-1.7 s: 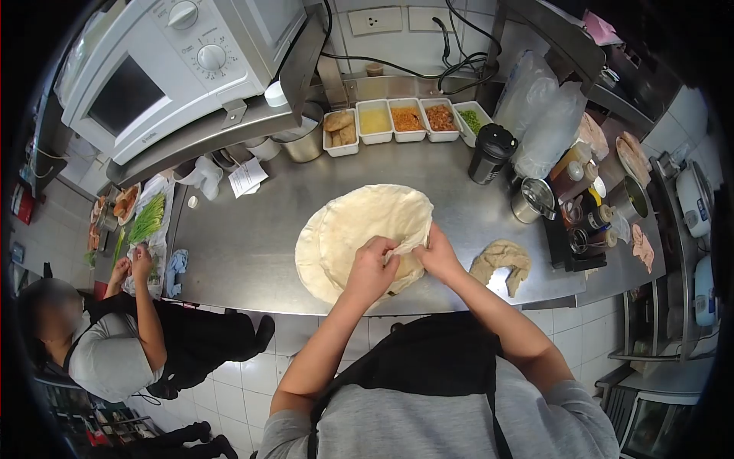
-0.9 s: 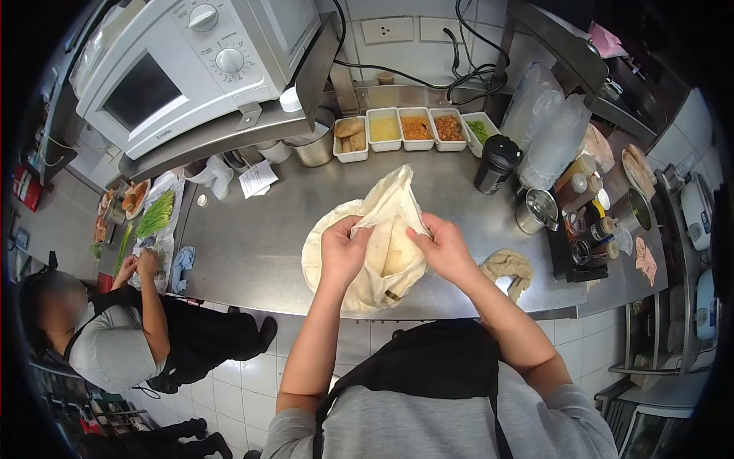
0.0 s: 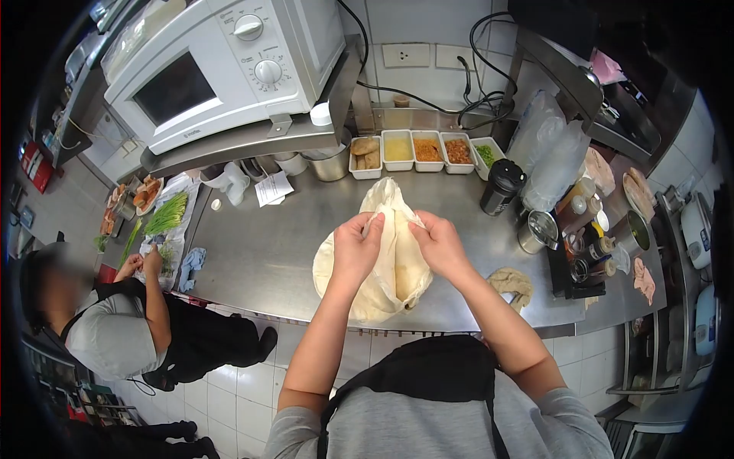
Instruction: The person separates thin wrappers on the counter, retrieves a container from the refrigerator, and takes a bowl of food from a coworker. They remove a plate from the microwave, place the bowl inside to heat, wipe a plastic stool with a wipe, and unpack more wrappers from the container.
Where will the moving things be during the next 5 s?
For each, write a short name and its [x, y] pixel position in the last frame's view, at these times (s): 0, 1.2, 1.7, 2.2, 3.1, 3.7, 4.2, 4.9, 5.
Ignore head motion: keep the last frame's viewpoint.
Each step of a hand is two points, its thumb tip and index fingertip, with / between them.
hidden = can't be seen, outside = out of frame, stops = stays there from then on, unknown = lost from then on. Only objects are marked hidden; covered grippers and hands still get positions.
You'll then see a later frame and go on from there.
stack of thin round wrappers: [390, 250] [386, 249] [390, 254] [390, 265] [401, 263] [397, 262] [393, 262] [376, 265] [376, 265]
thin round wrapper: hidden hidden hidden [379, 261] [360, 255] [312, 251] [212, 285] [388, 278] [390, 279]
left hand: [384, 216]/[384, 218] [408, 266]/[405, 265] [414, 266]/[409, 263] [376, 246]/[371, 247] [341, 244]/[339, 247] [274, 250]/[276, 252] [219, 257]/[220, 260] [381, 267]/[385, 260] [385, 267]/[387, 262]
right hand: [410, 225]/[405, 219] [418, 266]/[418, 252] [422, 271]/[422, 261] [424, 277]/[419, 271] [435, 264]/[435, 260] [436, 265]/[436, 261] [437, 257]/[450, 238] [427, 251]/[421, 257] [425, 251]/[422, 257]

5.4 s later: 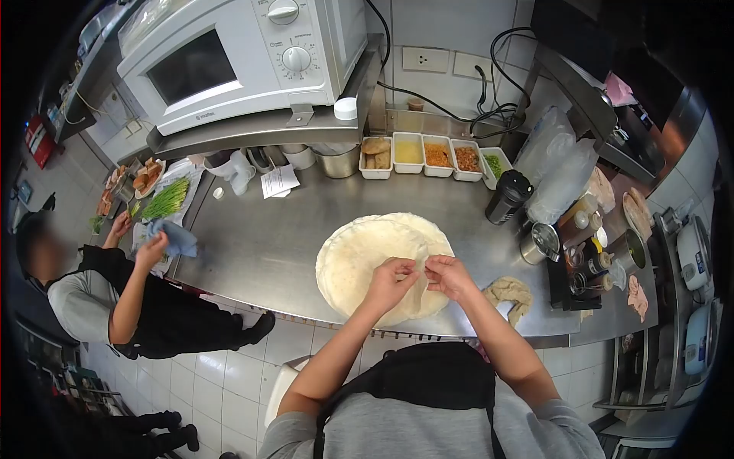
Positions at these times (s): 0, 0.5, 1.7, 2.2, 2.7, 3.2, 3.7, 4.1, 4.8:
thin round wrapper: [388, 275] [381, 276] [387, 277] [389, 273] [391, 264] [386, 266] [391, 262] [390, 256] [404, 254]
left hand: [417, 274]/[414, 265] [412, 267]/[412, 270] [398, 263]/[397, 269] [396, 259]/[393, 264] [394, 236]/[388, 253] [386, 222]/[384, 232] [383, 219]/[375, 228] [367, 222]/[362, 234] [420, 230]/[422, 214]
right hand: [427, 260]/[425, 263] [424, 259]/[421, 264] [422, 271]/[423, 259] [417, 258]/[415, 255] [419, 243]/[424, 253] [408, 251]/[405, 245] [420, 238]/[409, 228] [447, 236]/[435, 224] [428, 241]/[428, 229]

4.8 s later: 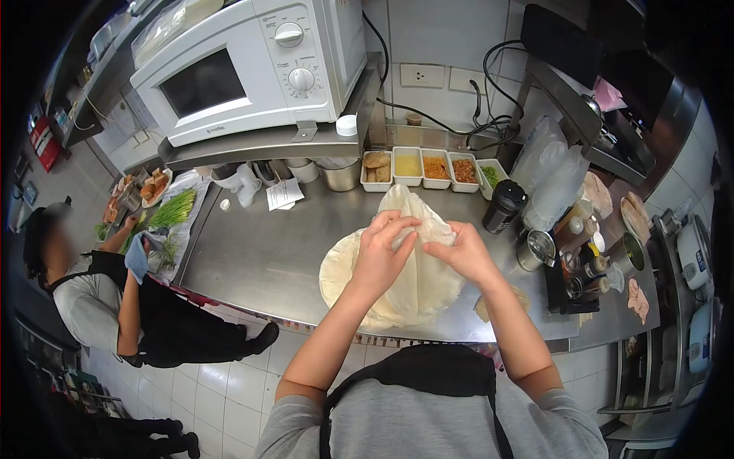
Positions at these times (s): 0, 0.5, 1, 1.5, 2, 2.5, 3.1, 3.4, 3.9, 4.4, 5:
thin round wrapper: [401, 259] [405, 278] [413, 278] [402, 262] [384, 249] [338, 248] [238, 256] [319, 223] [411, 287] [404, 284] [401, 282]
thin round wrapper: hidden hidden hidden [442, 273] [438, 251] [450, 245] [459, 245] [407, 270] hidden hidden hidden
left hand: [416, 237]/[418, 221] [417, 244]/[425, 228] [423, 230]/[413, 227] [394, 220]/[398, 226] [364, 215]/[364, 219] [279, 228]/[287, 237] [230, 212]/[232, 216] [309, 177]/[306, 176] [440, 302]/[445, 302] [438, 311]/[441, 304] [434, 308]/[435, 310]
right hand: [424, 247]/[424, 237] [429, 251]/[425, 247] [431, 252]/[424, 245] [432, 253]/[421, 243] [446, 218]/[449, 227] [497, 216]/[489, 222] [462, 216]/[456, 222] [459, 235]/[458, 235] [470, 287]/[449, 291] [446, 304]/[443, 301] [436, 307]/[437, 305]

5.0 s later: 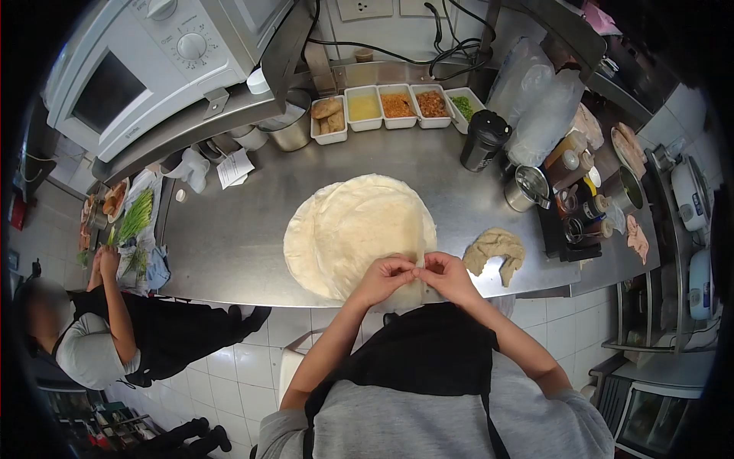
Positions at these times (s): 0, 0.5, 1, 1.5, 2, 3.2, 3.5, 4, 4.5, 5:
thin round wrapper: [372, 247] [374, 250] [375, 255] [375, 256] [345, 205] [363, 252] [348, 252] [338, 222] [310, 222] [363, 210]
thin round wrapper: hidden hidden [424, 267] [417, 264] [435, 199] [419, 251] [419, 241] [438, 207] [463, 182] [503, 214]
left hand: [414, 271]/[417, 273] [407, 260]/[410, 259] [374, 242]/[378, 251] [396, 214]/[389, 220] [304, 193]/[300, 212] [381, 221]/[368, 216] [350, 210]/[336, 214] [299, 189]/[289, 204] [246, 199]/[248, 212] [300, 168]/[314, 167]
right hand: [416, 271]/[418, 267] [426, 266]/[428, 268] [439, 255]/[437, 259] [413, 230]/[411, 222] [463, 207]/[451, 190] [398, 219]/[389, 202] [403, 190]/[406, 197] [439, 154]/[439, 168] [511, 133]/[502, 137] [524, 177]/[509, 156]

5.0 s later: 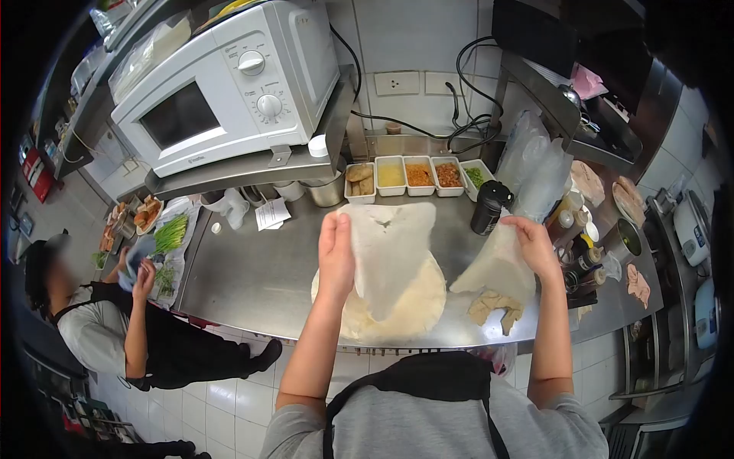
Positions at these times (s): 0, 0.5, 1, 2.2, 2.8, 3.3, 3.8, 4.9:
thin round wrapper: [390, 255] [383, 296] [379, 294] hidden hidden hidden hidden hidden
thin round wrapper: [500, 266] [423, 261] [385, 292] [399, 292] hidden hidden hidden hidden
beige cloth: [495, 308] [495, 308] [495, 308] [506, 300] [513, 314] stops
left hand: [345, 219]/[355, 220] [350, 293]/[338, 275] [339, 284]/[335, 273] [426, 293]/[421, 267] [541, 396]/[548, 378] [487, 419]/[483, 411] [564, 423]/[559, 418] [616, 445]/[611, 441]
right hand: [518, 234]/[506, 218] [433, 257]/[411, 223] [428, 297]/[424, 262] [499, 304]/[504, 301] outside outside outside unknown

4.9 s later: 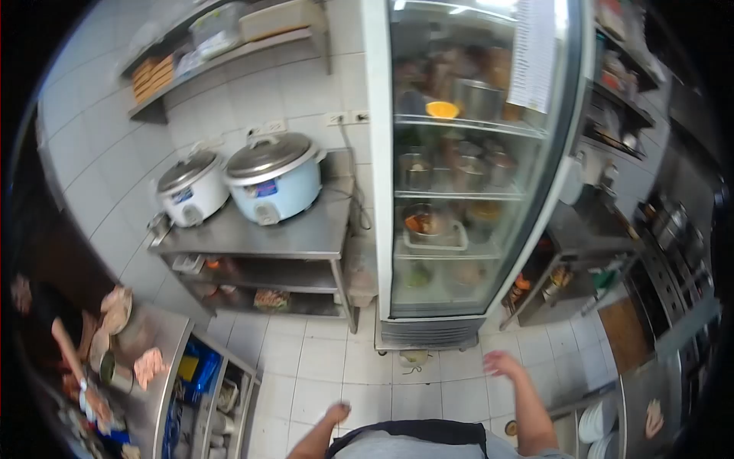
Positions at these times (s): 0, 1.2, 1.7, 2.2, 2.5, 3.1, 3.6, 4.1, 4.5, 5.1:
glass refrigerator door: [464, 172] [464, 172] [429, 226] [337, 198] [238, 172] [315, 51] stops
translucent plastic container: hidden hidden hidden hidden [483, 2] [483, 2] outside outside [471, 2] [464, 2]
left hand: [351, 406]/[346, 408] outside outside [426, 443]/[369, 443] [297, 407]/[262, 415] [385, 178]/[377, 148] [465, 15]/outside [474, 11]/outside outside outside
right hand: [486, 361]/[484, 359] [468, 334]/[469, 305] [499, 373]/[503, 343] [467, 380]/[465, 374] [533, 214]/[533, 210] [529, 32]/[525, 27] [485, 4]/[492, 1] outside outside outside

